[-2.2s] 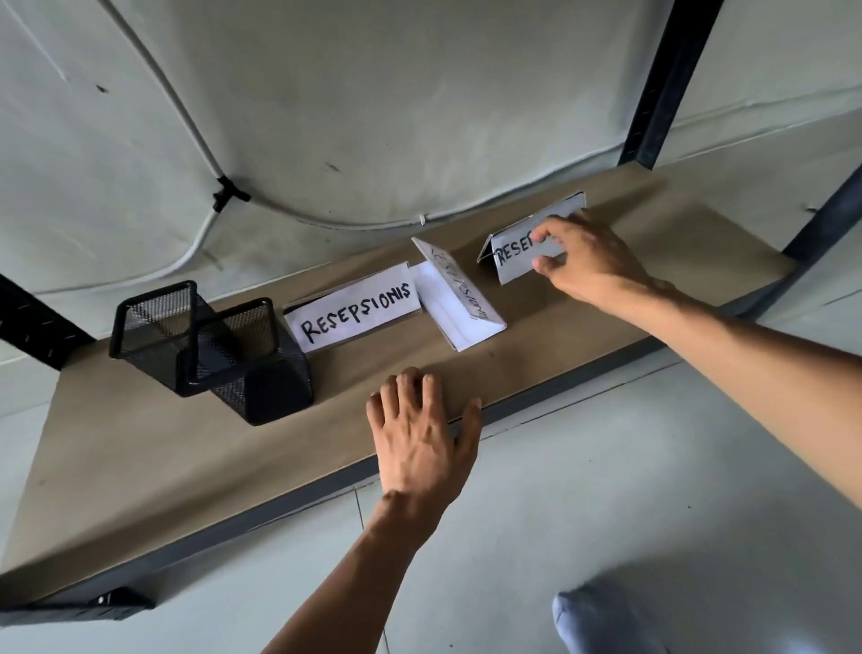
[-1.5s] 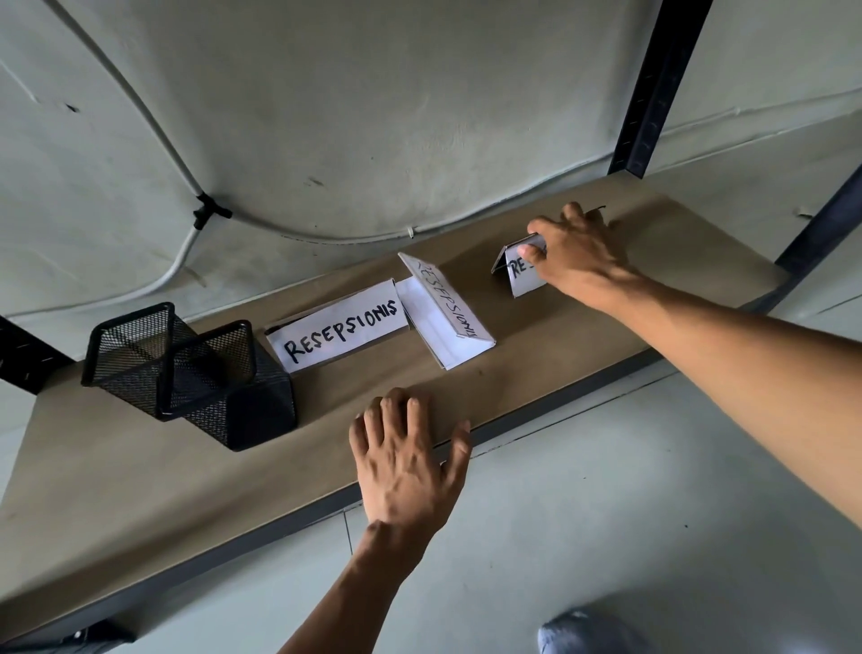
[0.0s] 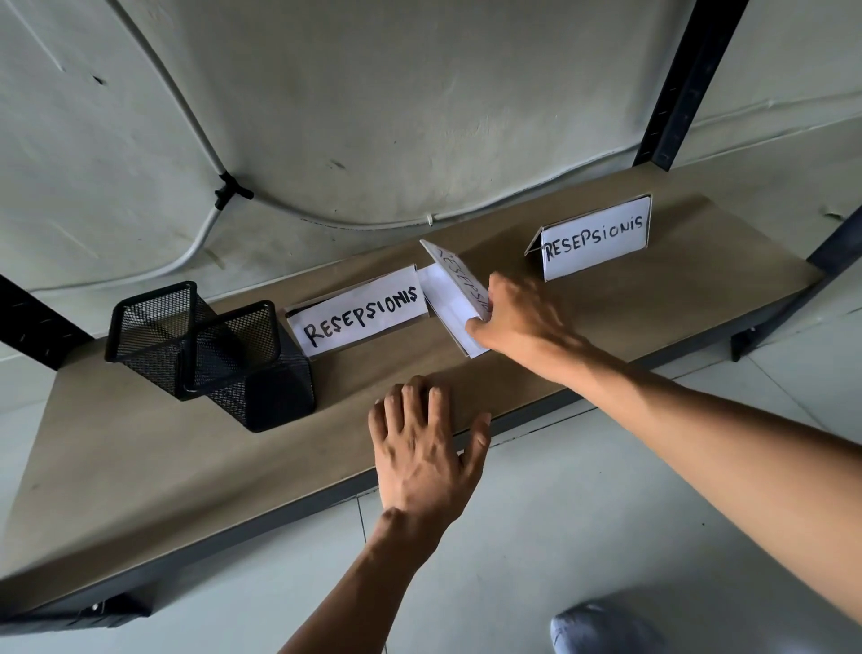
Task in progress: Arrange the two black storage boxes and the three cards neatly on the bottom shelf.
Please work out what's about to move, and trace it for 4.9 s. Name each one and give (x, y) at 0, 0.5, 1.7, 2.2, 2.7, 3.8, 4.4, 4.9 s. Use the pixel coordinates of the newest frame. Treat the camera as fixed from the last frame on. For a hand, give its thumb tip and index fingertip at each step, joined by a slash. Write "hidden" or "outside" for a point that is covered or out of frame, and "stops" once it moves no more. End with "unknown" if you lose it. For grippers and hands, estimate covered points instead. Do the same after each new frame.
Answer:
white RESEPSIONIS card with thin lettering: (458, 297) (470, 280) (498, 293) (502, 295) (488, 292) (500, 295) stops
right hand: (471, 320)/(491, 305) (502, 299)/(508, 293) (508, 289)/(531, 252) (522, 281)/(498, 267) (517, 273)/(485, 261) (584, 203)/(565, 169) (583, 214)/(582, 193) (580, 220)/(578, 190)

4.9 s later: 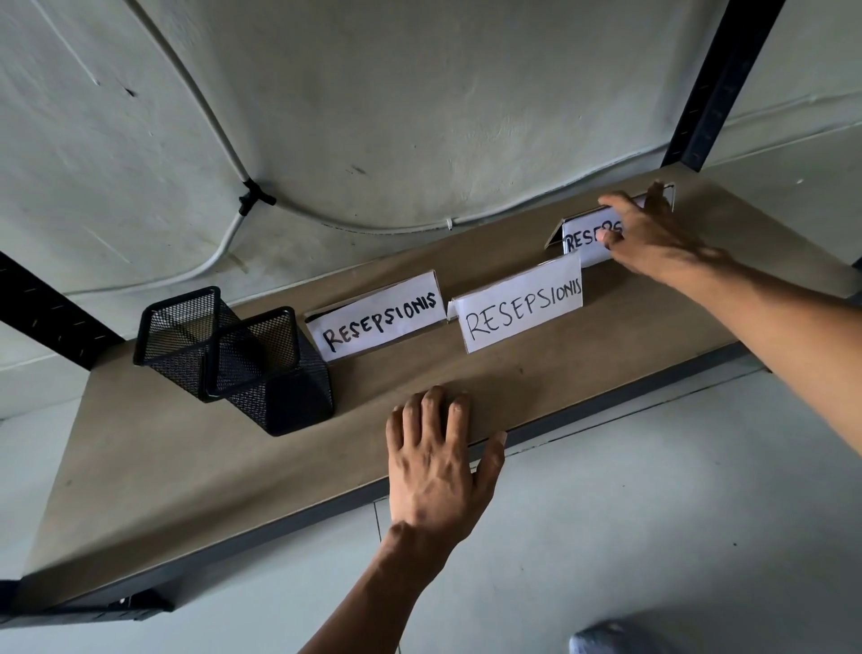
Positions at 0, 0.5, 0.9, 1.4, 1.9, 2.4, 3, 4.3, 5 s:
black mesh storage box: (191, 344) (191, 344) (191, 344) (191, 344) (191, 344) (145, 402) (121, 426) (113, 424) (113, 424)
black mesh storage box: (272, 369) (272, 369) (272, 369) (272, 369) (272, 369) (243, 384) (205, 392) stops
left hand: (492, 430)/(456, 412) (493, 430)/(458, 413) (483, 442)/(452, 419) (293, 524)/(251, 485) (218, 386)/(170, 238) (160, 432)/(153, 342) (135, 462)/(135, 358) (159, 460)/(9, 323) (322, 499)/(318, 475)
right hand: (605, 224)/(603, 192) (541, 220)/(529, 170) (472, 356)/(458, 300) (341, 495)/(312, 372) (254, 437)/(207, 286) (233, 415)/(207, 315) (195, 422)/(170, 326) (202, 365)/(212, 257) (370, 311)/(355, 287)

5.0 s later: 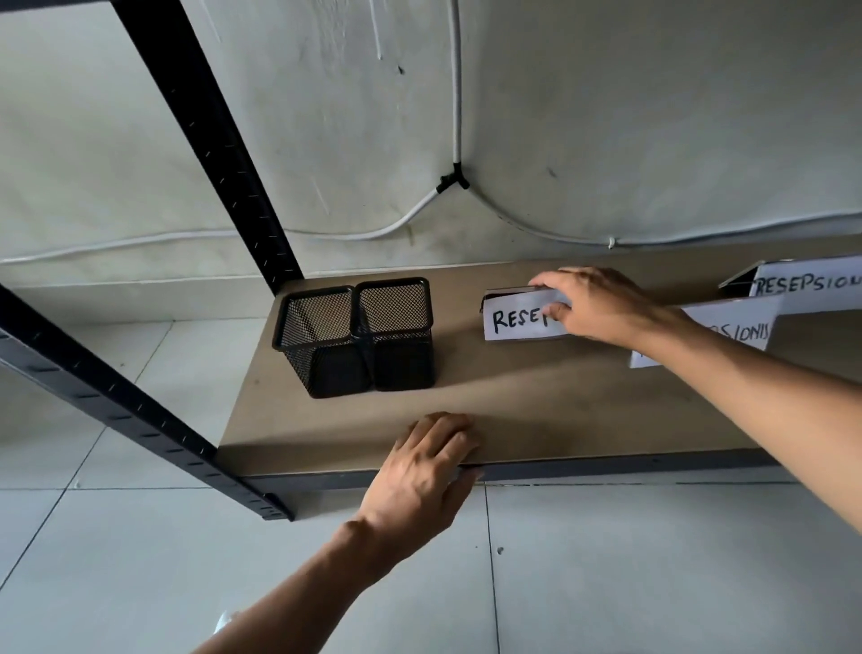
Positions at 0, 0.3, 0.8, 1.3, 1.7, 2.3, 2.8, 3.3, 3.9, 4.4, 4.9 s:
white handwritten RESEPSIONIS card: (815, 286) (815, 286) (815, 286) (815, 286) (815, 286) (815, 286) (809, 306) (806, 340) (795, 336) (788, 333) (787, 331)
white RESEPSIONIS card with thin lettering: (707, 333) (707, 333) (707, 333) (707, 333) (707, 333) (690, 335) (661, 338) (640, 346) (638, 340) stops
white RESEPSIONIS card with bold lettering: (550, 313) (529, 327) (504, 343) (496, 346) (509, 348) stops
left hand: (477, 462)/(474, 439) (474, 463)/(474, 441) (476, 462)/(475, 439) (475, 464)/(473, 442) (601, 387)/(579, 368) (738, 339)/(704, 290) (683, 337)/(667, 304) (657, 356)/(653, 330) (653, 349)/(651, 324) (649, 348)/(644, 325) (656, 351)/(642, 322)
right hand: (545, 304)/(531, 279) (528, 313)/(511, 294) (503, 326)/(485, 306) (492, 331)/(478, 299) (705, 361)/(688, 305) (849, 277)/(820, 229) (806, 289)/(780, 268) (796, 320)/(763, 301) (786, 315)/(755, 299) (775, 313)/(748, 301) (774, 313)/(747, 299)

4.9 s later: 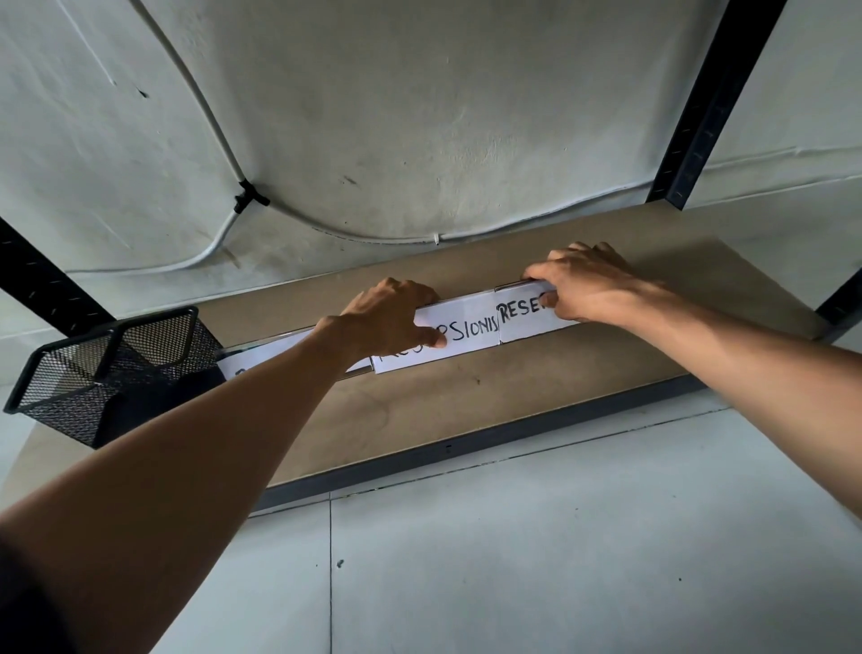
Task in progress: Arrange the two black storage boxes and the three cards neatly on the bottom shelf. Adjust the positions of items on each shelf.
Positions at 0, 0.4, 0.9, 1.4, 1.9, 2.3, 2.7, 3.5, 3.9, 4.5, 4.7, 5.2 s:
left hand: (446, 340)/(440, 314) (449, 333)/(435, 313) (448, 331)/(433, 306) (448, 331)/(434, 312) (449, 333)/(432, 296) (465, 340)/(453, 272) (478, 340)/(465, 299) unknown
right hand: (543, 288)/(526, 278) (540, 287)/(520, 272) (540, 288)/(520, 271) (539, 288)/(521, 273) (534, 299)/(515, 261) (516, 304)/(513, 239) (524, 339)/(517, 263) unknown

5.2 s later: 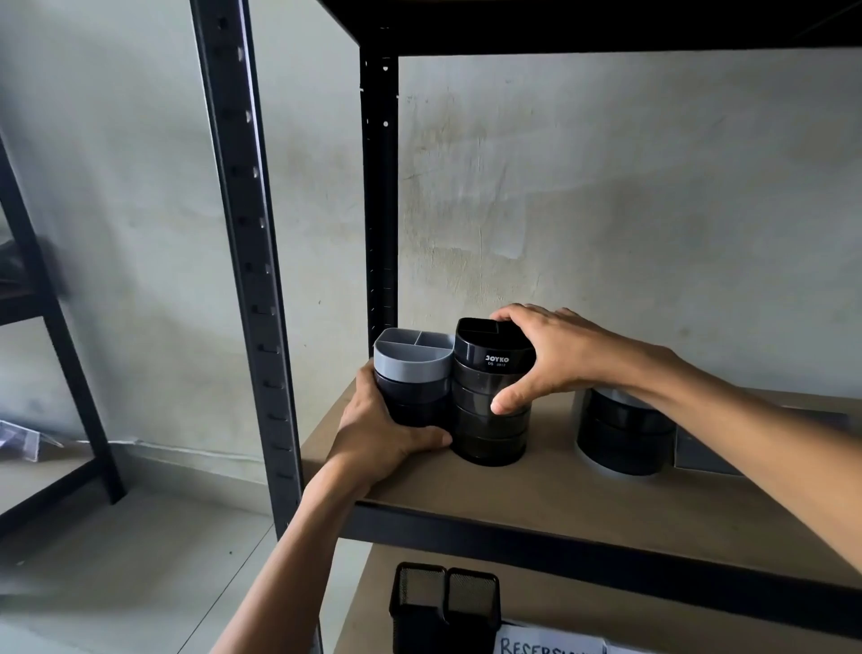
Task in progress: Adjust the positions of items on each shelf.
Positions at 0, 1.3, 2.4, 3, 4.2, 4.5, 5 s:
grey-topped dark tiered desk organizer: (626, 421) (631, 415) (575, 413) stops
dark ALEXANDER nameplate: (757, 441) (757, 441) (757, 441) (757, 441) (716, 440) (701, 438) (698, 438)
left hand: (447, 435)/(396, 369) (591, 554)/(552, 508) (583, 549)/(542, 504) (646, 577)/(597, 521) (728, 585)/(676, 523) stops
right hand: (487, 407)/(484, 320) (628, 455)/(608, 336) (566, 446)/(564, 337) (717, 428)/(681, 330) (724, 427)/(696, 398) (710, 428)/(682, 397) (704, 427)/(678, 393)

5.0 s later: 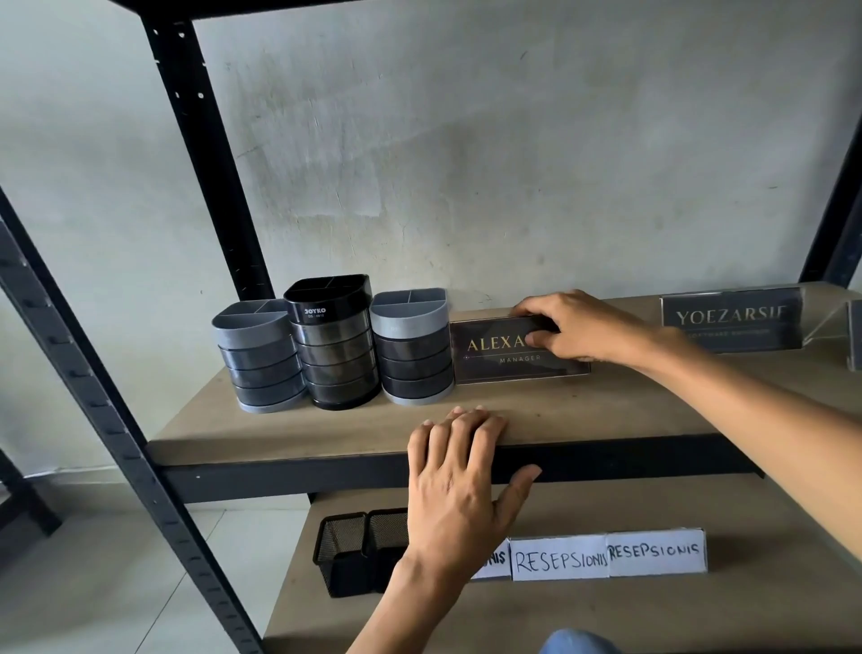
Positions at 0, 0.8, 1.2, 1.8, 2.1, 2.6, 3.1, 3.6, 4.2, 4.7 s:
dark ALEXANDER nameplate: (520, 348) (501, 349) (501, 349) (501, 349) (501, 349) (501, 349) (501, 349) (501, 349) (501, 349) hidden
dark YOEZARSIF nameplate: (731, 321) (731, 321) (719, 323) (659, 337) (654, 337) (644, 335) (651, 335) (660, 336) stops
dark nameplate with gold KA lettering: (855, 334) (855, 334) (858, 345) (786, 336) (775, 333) (769, 332) (778, 330) (802, 325) stops
left hand: (530, 462)/(495, 423) (659, 378)/(618, 363) (794, 288)/(742, 255) (701, 319)/(674, 304) (691, 320)/(668, 301) (678, 320)/(656, 299) (681, 318)/(659, 286) (731, 335)/(693, 279) (743, 139)/(714, 116) unknown
right hand: (525, 338)/(508, 313) (772, 309)/(755, 268) outside (805, 309)/(785, 294) (781, 307)/(765, 291) (768, 304)/(753, 292) (766, 308)/(750, 280) (762, 315)/(761, 258) (730, 224)/(711, 170) unknown

